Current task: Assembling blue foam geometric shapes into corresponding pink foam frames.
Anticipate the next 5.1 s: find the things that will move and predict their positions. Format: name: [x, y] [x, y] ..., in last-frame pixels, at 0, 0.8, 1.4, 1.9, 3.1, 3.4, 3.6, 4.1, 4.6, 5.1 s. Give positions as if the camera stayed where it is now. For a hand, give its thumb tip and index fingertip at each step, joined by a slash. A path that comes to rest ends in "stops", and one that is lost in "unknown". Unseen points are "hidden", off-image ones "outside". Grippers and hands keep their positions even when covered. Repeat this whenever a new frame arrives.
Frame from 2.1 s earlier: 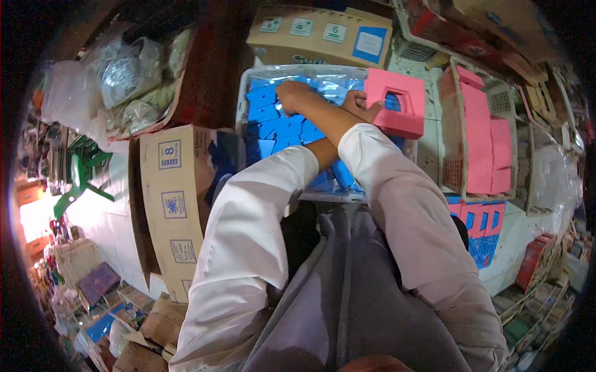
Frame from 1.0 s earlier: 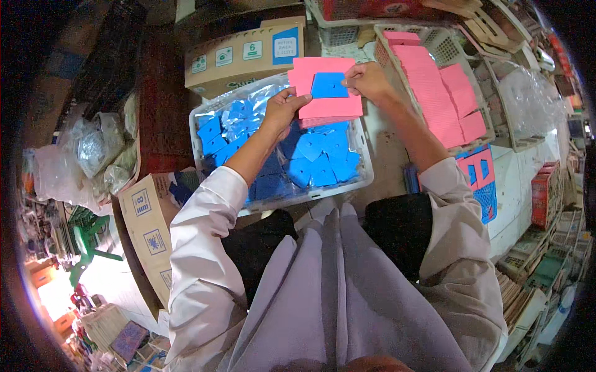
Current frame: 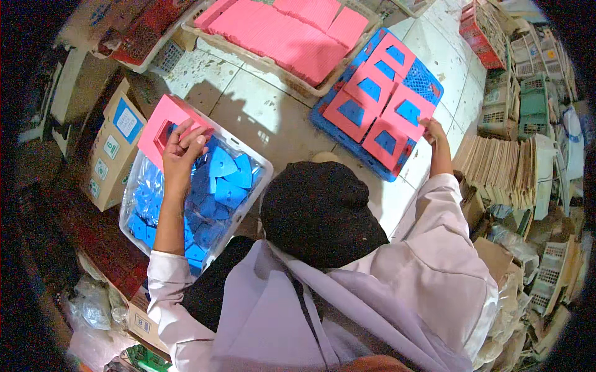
pink foam frame with trapezoid cutout: [171, 133] [178, 131] [176, 127] [170, 142] [293, 72] [426, 89] [425, 93] [418, 94] stops
blue foam trapezoid: hidden hidden hidden [135, 163] [295, 71] [425, 88] [424, 93] [419, 93] stops
pink foam frame with trapezoid cutout: hidden hidden hidden hidden [169, 135] [169, 135] [169, 135] [169, 135] [181, 140] [172, 136]
stack of pink foam frames with oval cutouts: [175, 133] [180, 134] [183, 128] [179, 139] [172, 136] [172, 136] [172, 136] [172, 136] [188, 140] [180, 131]
left hand: [201, 137]/[193, 120] [168, 155]/[157, 162] [178, 144]/[168, 150] [166, 163]/[164, 157] [243, 104]/[232, 81] [234, 123]/[223, 98] [216, 128]/[205, 106] [156, 163]/[147, 160] [178, 140]/[167, 146] [179, 140]/[170, 145]
right hand: [418, 116]/[423, 119] [329, 28]/[331, 24] [174, 221]/[161, 217] [132, 164]/[124, 157] [331, 76]/[326, 61] [431, 99]/[434, 96] [431, 102]/[433, 98] [430, 69]/[436, 73] [126, 177]/[117, 179] [152, 222]/[137, 225]

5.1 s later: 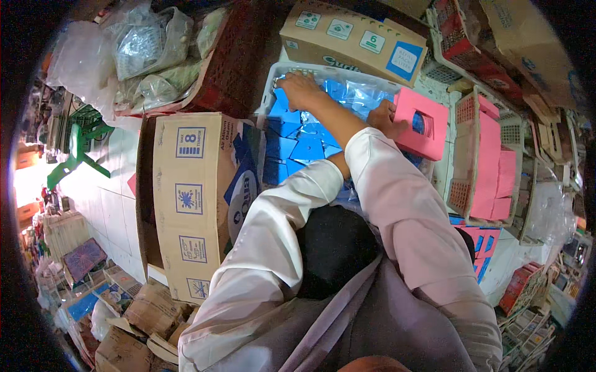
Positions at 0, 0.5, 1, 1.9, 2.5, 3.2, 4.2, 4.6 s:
pink foam frame with trapezoid cutout: [421, 123] [418, 124] [417, 124] [492, 273] [469, 269] hidden hidden hidden
blue foam trapezoid: hidden [409, 85] [413, 120] [493, 272] [470, 269] hidden hidden hidden
pink foam frame with trapezoid cutout: hidden hidden hidden [438, 134] [438, 134] [425, 130] [420, 123] [420, 125]
blue foam trapezoid: hidden hidden hidden hidden hidden hidden [420, 111] [409, 116]
left hand: [408, 124]/[396, 113] [395, 121]/[394, 114] [395, 125]/[391, 113] [436, 130]/[437, 108] [368, 94]/[358, 83] [403, 122]/[390, 108] [391, 115]/[392, 111] [389, 120]/[388, 115]
right hand: [295, 103]/[281, 83] [419, 92]/[417, 78] [420, 129]/[422, 112] [488, 279]/[489, 280] [468, 276]/[466, 279] [367, 85]/[361, 72] [428, 100]/[422, 95] [413, 111]/[410, 102]

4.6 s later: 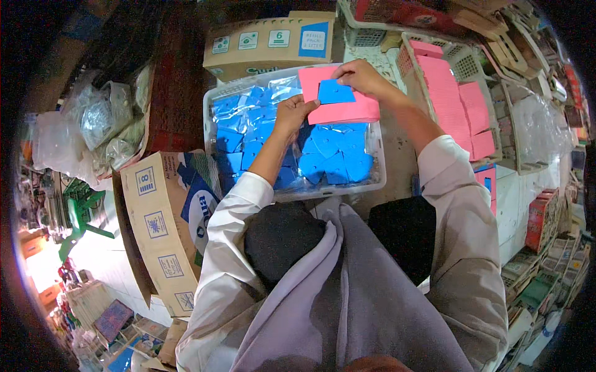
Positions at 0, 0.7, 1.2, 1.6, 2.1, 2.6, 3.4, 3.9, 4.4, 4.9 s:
pink foam frame with trapezoid cutout: [337, 94] [460, 139] [461, 242] [456, 226] stops
blue foam trapezoid: [336, 91] [456, 139] [463, 241] [456, 226] stops
stack of pink foam frames with oval cutouts: [345, 102] [345, 102] [345, 102] [345, 102] [346, 96] [376, 93] [380, 120] [483, 53] [450, 61] [448, 62]
left hand: [318, 102]/[318, 99] [411, 118]/[414, 103] [400, 139]/[404, 122] [336, 62]/[333, 56] [330, 96]/[322, 100] [357, 91]/[349, 77] [357, 126]/[363, 108] [361, 127]/[358, 79] [321, 169]/[309, 126] [308, 166]/[298, 127]
right hand: [340, 84]/[335, 78] [451, 154]/[450, 144] [442, 254]/[443, 253] [448, 250]/[451, 252] [365, 83]/[363, 82] [391, 84]/[397, 57] [393, 123]/[384, 89] [482, 61]/[486, 48] [455, 59]/[453, 52] [460, 64]/[456, 53]

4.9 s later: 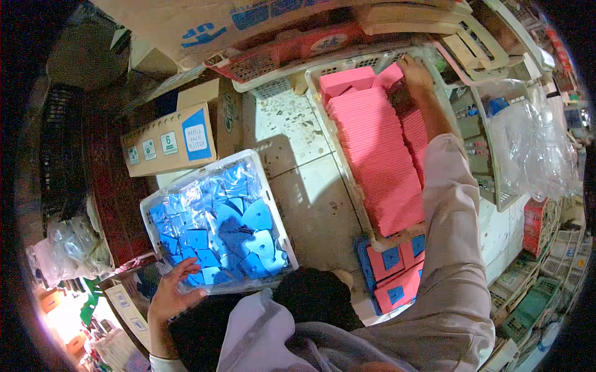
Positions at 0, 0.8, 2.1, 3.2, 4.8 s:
stack of pink foam frames with trapezoid cutouts: hidden hidden [410, 81] [245, 220] [245, 220]
left hand: [205, 296]/[193, 260] [205, 298]/[196, 262] [203, 289]/[196, 255] [200, 221]/[201, 217] [220, 224]/[218, 217]
right hand: [406, 74]/[399, 60] [415, 107]/[408, 92] [429, 91]/[425, 68] [232, 158]/[242, 154] [247, 215]/[244, 206]

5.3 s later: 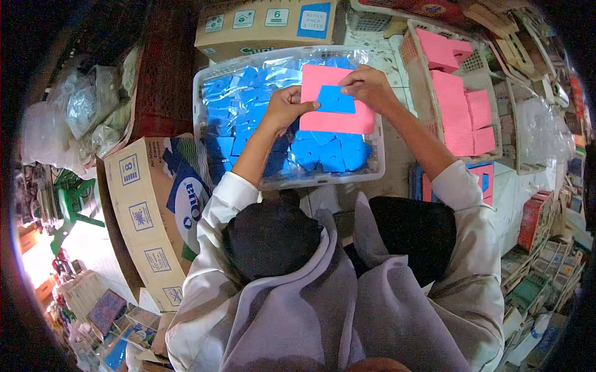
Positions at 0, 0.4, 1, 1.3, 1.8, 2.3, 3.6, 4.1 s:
pink foam frame with trapezoid cutout: [337, 100] [360, 96] [461, 238] [450, 229] hidden hidden hidden hidden
blue foam trapezoid: [336, 100] [364, 97] [463, 238] [453, 229] hidden hidden hidden hidden
left hand: [318, 106]/[316, 94] [341, 101]/[337, 87] [260, 87]/[257, 73] [235, 105]/[229, 92] [274, 110]/[268, 101] [259, 140]/[249, 123] [319, 105]/[311, 95] [319, 104]/[311, 90]
right hand: [345, 94]/[341, 82] [386, 111]/[381, 97] [464, 247]/[465, 247] [454, 237]/[455, 239] [485, 186]/[483, 189] [288, 89]/[276, 75] [356, 95]/[352, 89] [367, 88]/[372, 73]

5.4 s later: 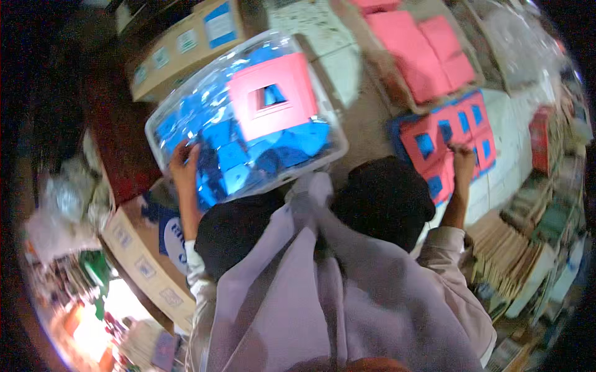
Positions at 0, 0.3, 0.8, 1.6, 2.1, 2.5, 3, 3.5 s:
pink foam frame with trapezoid cutout: [270, 97] [276, 93] [239, 53] [265, 85] [277, 86] [276, 90] [276, 91] [271, 84]
blue foam trapezoid: hidden hidden hidden [251, 99] [248, 96] [260, 93] [264, 98] [258, 92]
left hand: [196, 147]/[188, 140] [254, 114]/[239, 112] [197, 89]/[192, 81] [243, 111]/[234, 98] [237, 103]/[241, 97] [243, 113]/[245, 102] [245, 113]/[244, 102] [242, 108]/[238, 98]
right hand: [448, 141]/[449, 141] [297, 94]/[304, 88] [274, 145]/[274, 143] [257, 86]/[259, 85] [243, 85]/[253, 88] [259, 80]/[259, 82] [267, 86]/[264, 83] [265, 69]/[263, 46]

